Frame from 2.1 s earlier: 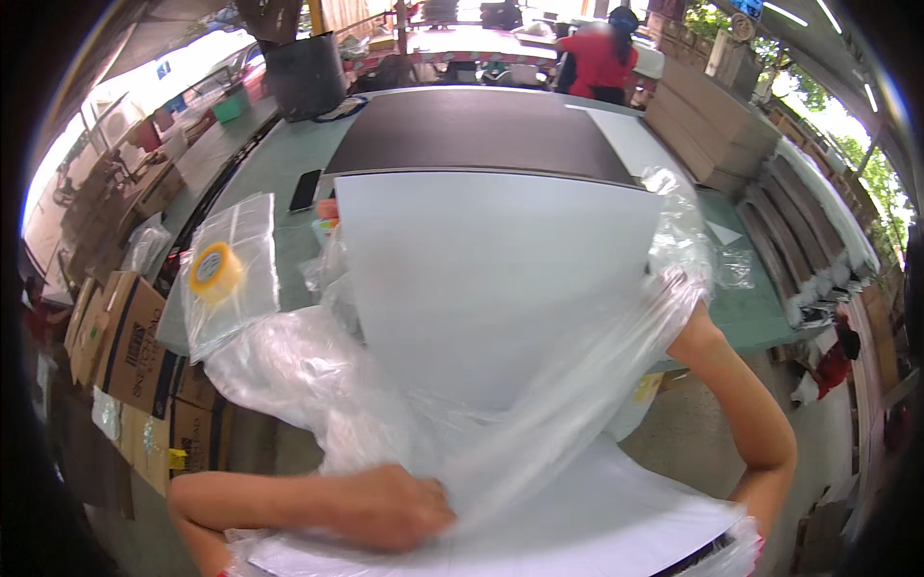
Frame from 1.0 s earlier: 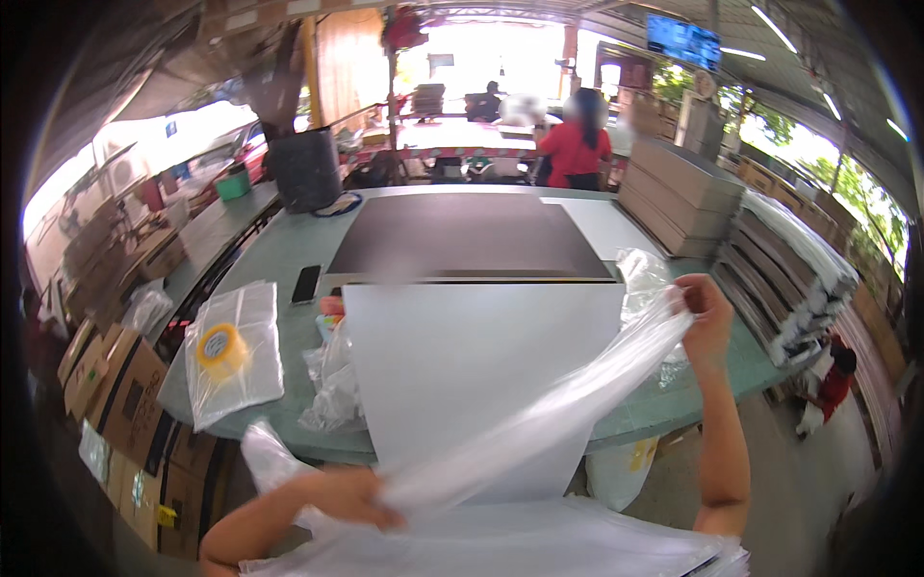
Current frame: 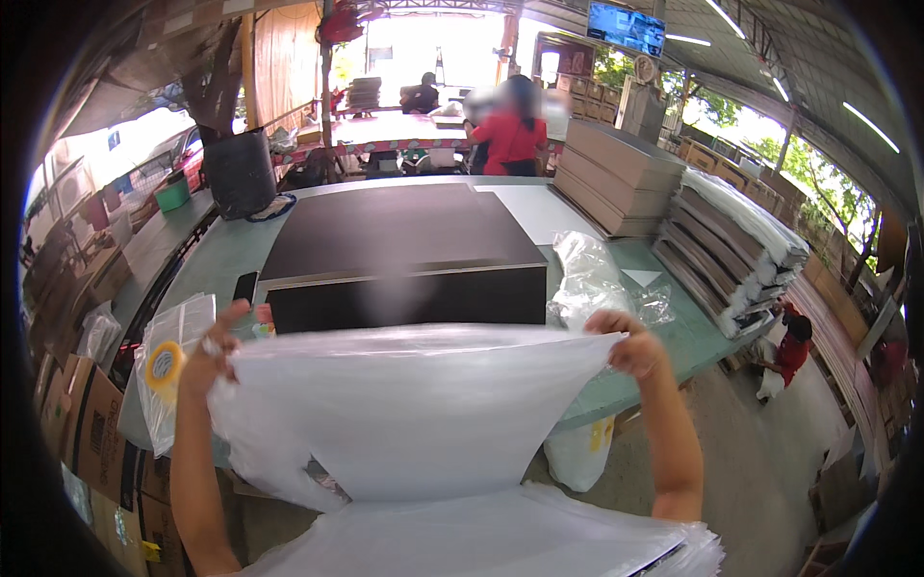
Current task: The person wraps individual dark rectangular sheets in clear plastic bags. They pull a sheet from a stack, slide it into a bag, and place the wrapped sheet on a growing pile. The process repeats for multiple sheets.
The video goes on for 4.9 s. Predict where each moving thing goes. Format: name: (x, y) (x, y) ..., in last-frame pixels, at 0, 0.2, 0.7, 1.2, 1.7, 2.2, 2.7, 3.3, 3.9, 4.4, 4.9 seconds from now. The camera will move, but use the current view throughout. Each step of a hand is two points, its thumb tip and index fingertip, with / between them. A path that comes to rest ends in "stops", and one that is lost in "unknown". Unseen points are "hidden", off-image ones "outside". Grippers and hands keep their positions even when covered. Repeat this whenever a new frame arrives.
black-and-white board sheet: (426, 411) (426, 466) (470, 532) (447, 546) stops
clear plastic bag: (426, 389) (427, 470) (493, 530) (450, 535) (447, 546) stops
clear plastic bag: hidden hidden hidden (275, 474) (400, 455) (401, 418) (409, 468) (392, 473) (438, 446) (417, 425) (418, 444)
left hand: (248, 380)/(251, 338) (305, 468)/(307, 443) (343, 491)/(340, 470) (386, 522)/(390, 517) (394, 429)/(378, 389) (369, 427)/(358, 395) (395, 452)/(397, 436) (430, 470)/(415, 421) (264, 477)/(266, 471) (426, 458)/(420, 429) (346, 480)/(347, 469)
right hand: (599, 357)/(587, 338) (542, 459)/(533, 456) (525, 479)/(528, 479) (506, 514)/(496, 515) (439, 457)/(428, 437) (488, 480)/(464, 416) (449, 460)/(445, 442) (422, 457)/(431, 462) (571, 352)/(535, 372) (426, 432)/(438, 450) (540, 352)/(543, 366)

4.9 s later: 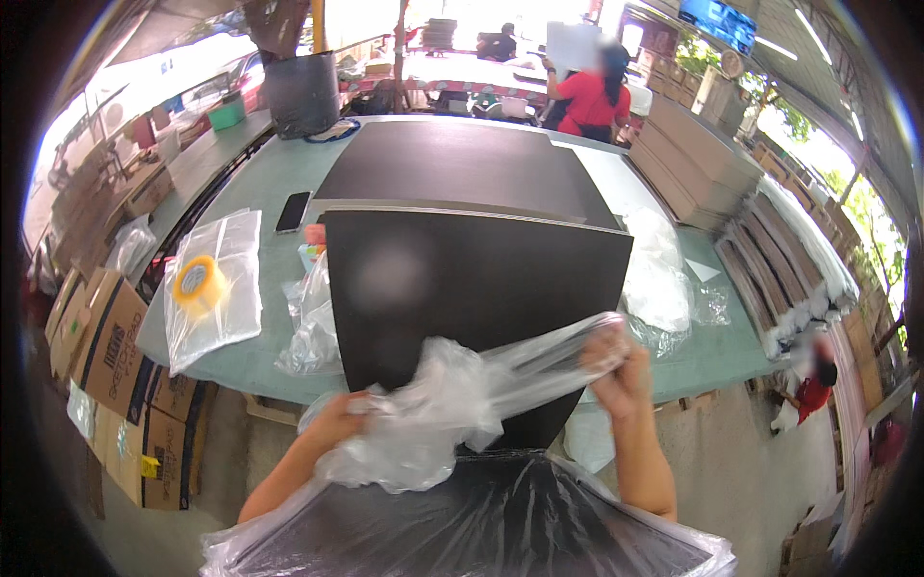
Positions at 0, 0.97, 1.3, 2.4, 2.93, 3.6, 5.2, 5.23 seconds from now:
black-and-white board sheet: (474, 317) (474, 317) (474, 317) (474, 317) (474, 317) (475, 350) (468, 536) (468, 536)
clear plastic bag: (455, 397) (436, 376) (449, 361) (495, 378) (468, 357) (432, 297) (467, 498) (466, 500)
left hand: (372, 424)/(375, 411) (402, 457)/(415, 448) (409, 452)/(410, 438) (390, 491)/(410, 481) (321, 367)/(317, 364) (297, 258)/(309, 214) (356, 452)/(350, 448) (355, 453)/(349, 448)
right hand: (615, 326)/(616, 342) (569, 386)/(580, 347) (533, 414)/(535, 418) (639, 321)/(632, 267) (610, 383)/(608, 372) (641, 281)/(622, 232) (570, 437)/(566, 437) (569, 448)/(561, 447)

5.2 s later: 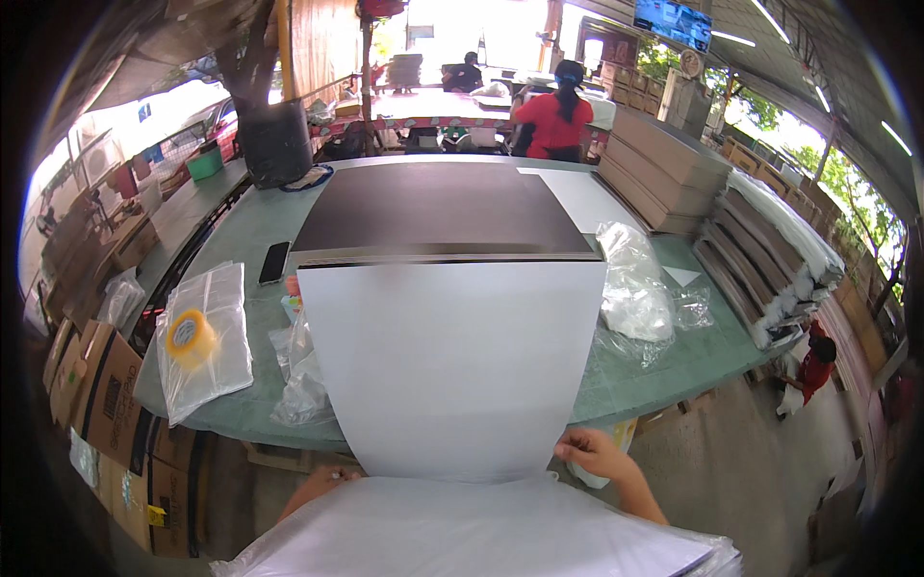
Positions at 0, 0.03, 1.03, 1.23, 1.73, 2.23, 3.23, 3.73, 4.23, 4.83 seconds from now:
clear plastic bag: (469, 527) (468, 528) (474, 560) stops
clear plastic bag: hidden hidden (340, 466) (281, 459) (394, 453) (432, 432) (423, 438) (423, 461) (404, 447) (403, 467)
left hand: (355, 493)/(349, 489) (354, 493)/(348, 489) (382, 559)/(395, 557) (381, 493)/(394, 493) (366, 382)/(358, 374) (398, 413)/(385, 392) (381, 412)/(371, 400) (399, 451)/(398, 443) (376, 448)/(364, 422) (278, 451)/(274, 444)
right hand: (560, 457)/(557, 457) (559, 467)/(552, 467) (533, 551)/(497, 537) (509, 497)/(504, 483) (499, 481)/(488, 459) (490, 448)/(487, 432) (485, 454)/(488, 456) (468, 431)/(468, 447) (483, 407)/(480, 429) (525, 412)/(517, 413)

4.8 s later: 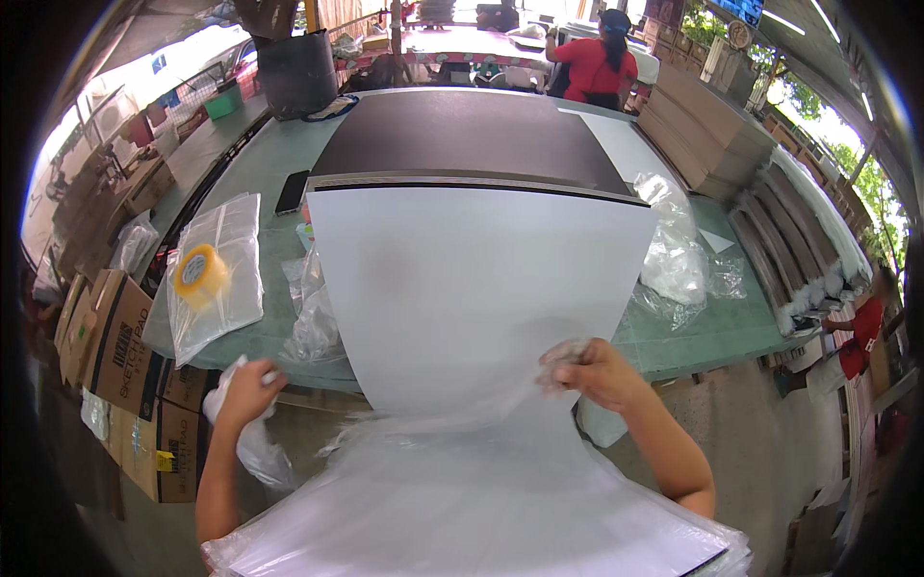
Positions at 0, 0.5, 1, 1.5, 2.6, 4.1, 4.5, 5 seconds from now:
clear plastic bag: (419, 411) (405, 367) (472, 387) (486, 409) (458, 396) (454, 382) (420, 392) (440, 371)
left hand: (286, 387)/(282, 380) (320, 307)/(306, 292) (443, 376)/(440, 373) (387, 364)/(396, 344) (486, 427)/(474, 424) (308, 398)/(317, 378) (320, 315)/(320, 311) (303, 325)/(299, 312)
right hand: (560, 364)/(550, 364) (555, 366)/(541, 374) (516, 360)/(498, 356) (561, 432)/(536, 446) (529, 445)/(523, 393) (619, 429)/(616, 421) (606, 489)/(608, 476) (617, 508)/(609, 499)

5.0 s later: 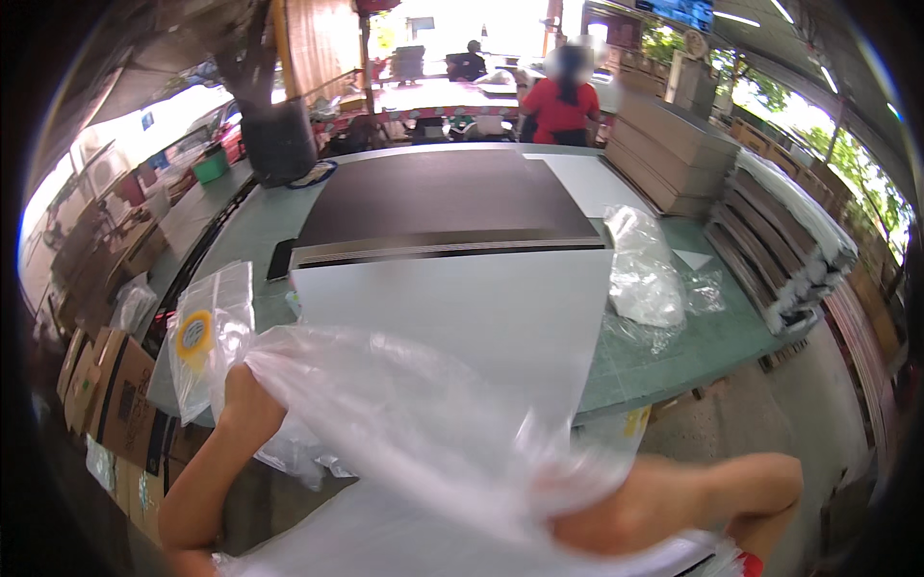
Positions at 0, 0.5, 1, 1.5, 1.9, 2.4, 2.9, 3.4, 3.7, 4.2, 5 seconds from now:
black-and-white board sheet: (448, 353) (448, 353) (448, 353) (444, 365) (490, 466) (397, 533) stops
clear plastic bag: (411, 418) (395, 435) (359, 351) (388, 346) (486, 467) (397, 533) stops
clear plastic bag: hidden hidden hidden hidden hidden (307, 488) (303, 467) (428, 449) (438, 422) (453, 416) (426, 421)
left hand: (297, 387)/(292, 376) (294, 410)/(295, 406) (242, 336)/(236, 304) (280, 316)/(293, 280) (375, 497)/(377, 489) (340, 472)/(349, 451) (443, 454)/(440, 446) (444, 396)/(445, 390) (406, 415)/(400, 406) (410, 445)/(402, 420) (436, 485)/(433, 467)
right hand: (588, 528)/(580, 520) (595, 484)/(594, 475) (611, 323)/(579, 293) (656, 302)/(645, 285) (558, 467)/(546, 454) (618, 435)/(608, 442) (501, 478)/(512, 486) (487, 446)/(495, 443) (516, 430)/(512, 420) (507, 403)/(500, 397) (498, 436)/(504, 438)

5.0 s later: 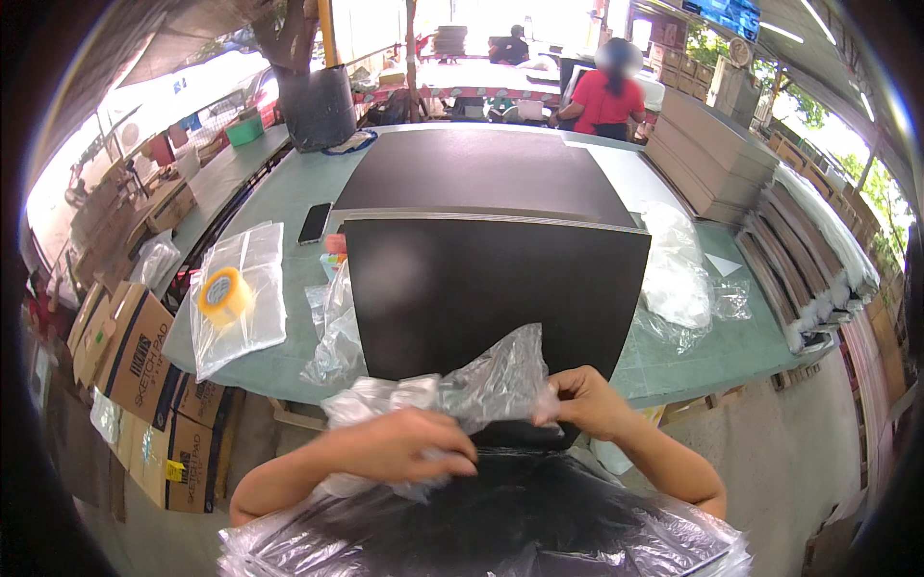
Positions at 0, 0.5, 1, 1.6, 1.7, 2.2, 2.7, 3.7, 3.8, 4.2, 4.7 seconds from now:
clear plastic bag: (462, 392) (453, 391) (408, 367) (486, 456) (480, 479) (500, 397) (487, 407) (459, 377) (494, 374) (446, 300) (453, 310)
left hand: (466, 458)/(463, 439) (344, 309)/(336, 311) (312, 320)/(307, 312) (468, 413)/(471, 431) (465, 458)/(462, 473) (385, 440)/(394, 427) (417, 494)/(427, 481) (374, 463)/(365, 455) (364, 425)/(364, 413) (327, 269)/(348, 226) (346, 287)/(370, 251)
right hand: (531, 414)/(536, 417) (566, 368)/(555, 376) (570, 379)/(563, 403) (530, 449)/(510, 452) (524, 518)/(507, 511) (604, 433)/(589, 423) (645, 339)/(638, 313) (684, 302)/(692, 292) (708, 276)/(717, 262) (669, 273)/(648, 238) (665, 292)/(653, 241)

